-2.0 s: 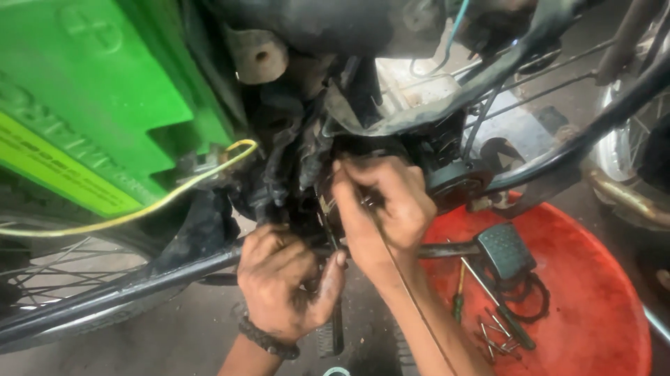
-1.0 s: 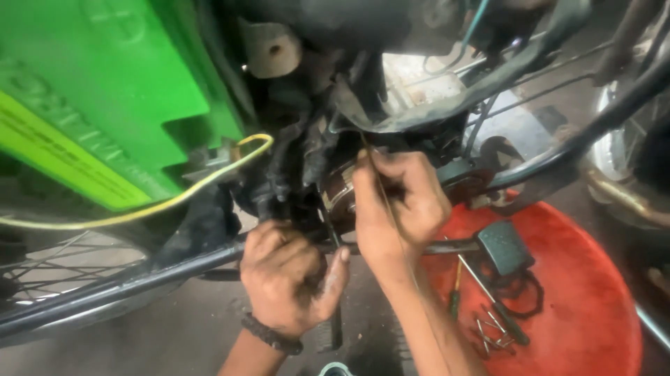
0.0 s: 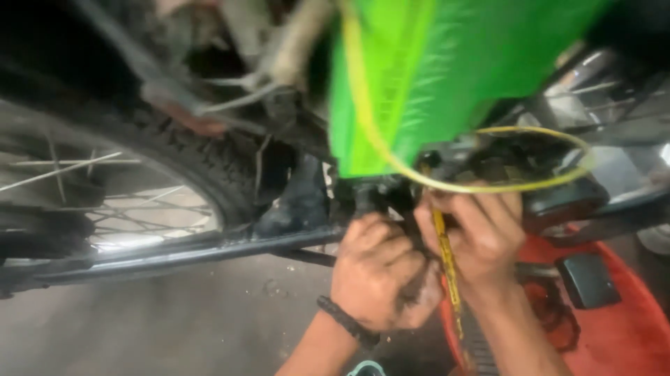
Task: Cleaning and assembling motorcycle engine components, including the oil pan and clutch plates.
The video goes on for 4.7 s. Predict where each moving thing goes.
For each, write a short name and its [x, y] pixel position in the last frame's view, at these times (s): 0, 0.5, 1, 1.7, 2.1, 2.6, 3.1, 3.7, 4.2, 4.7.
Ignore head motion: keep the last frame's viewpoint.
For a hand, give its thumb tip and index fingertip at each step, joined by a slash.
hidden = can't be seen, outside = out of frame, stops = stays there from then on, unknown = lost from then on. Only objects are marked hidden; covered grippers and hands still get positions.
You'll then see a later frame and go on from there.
yellow hacksaw blade: [448, 263] [456, 272] [469, 276] [462, 272] [462, 267] [463, 265] [464, 267] [471, 271] [467, 270] [461, 270]
left hand: [430, 272]/[419, 266] [429, 283]/[416, 276] [427, 281]/[414, 278] [429, 279]/[418, 274] [431, 286]/[421, 271] [428, 278]/[415, 274] stops
right hand: [422, 194]/[433, 197] [423, 198]/[436, 203] [427, 195]/[441, 203] [428, 190]/[442, 188] [437, 184]/[452, 188] [436, 184]/[451, 191] [433, 184]/[446, 190] [432, 186]/[446, 191] stops

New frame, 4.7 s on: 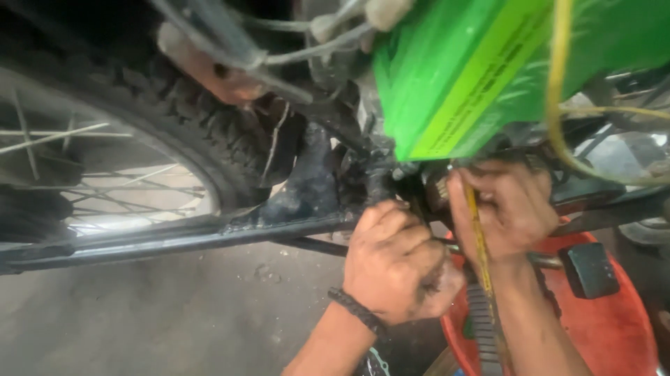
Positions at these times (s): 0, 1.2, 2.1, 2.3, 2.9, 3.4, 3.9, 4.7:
yellow hacksaw blade: [484, 261] [485, 261] [485, 267] [482, 270] [502, 263] [499, 262] [503, 259] [488, 262]
right hand: [451, 171]/[467, 179] [440, 175]/[456, 184] [436, 174]/[453, 182] [435, 176]/[451, 181] [454, 172]/[469, 179] [449, 169]/[463, 175] [457, 166]/[473, 174] [437, 178]/[450, 182]

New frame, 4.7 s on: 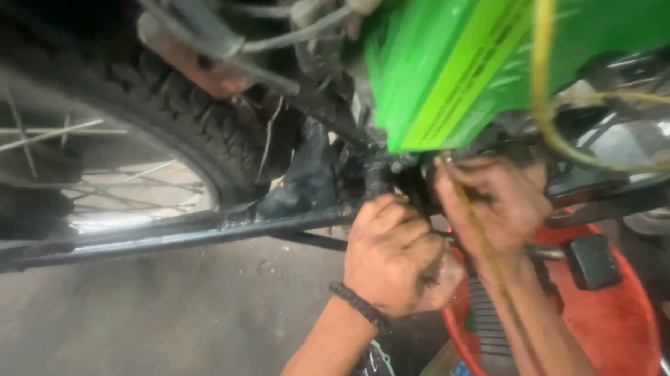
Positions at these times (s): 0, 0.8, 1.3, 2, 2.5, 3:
yellow hacksaw blade: [490, 254] [472, 262] [461, 261] [476, 283] hidden hidden
black engine cover with green gasket: [374, 361] [374, 361] [374, 361] [374, 361] outside outside
left hand: [449, 260]/[435, 252] [449, 259]/[438, 250] [440, 264]/[438, 250] [436, 264]/[433, 245] [339, 348]/[312, 319] [366, 335]/[341, 333]
right hand: [437, 169]/[451, 173] [419, 175]/[440, 183] [420, 177]/[438, 188] [426, 195]/[434, 195] unknown

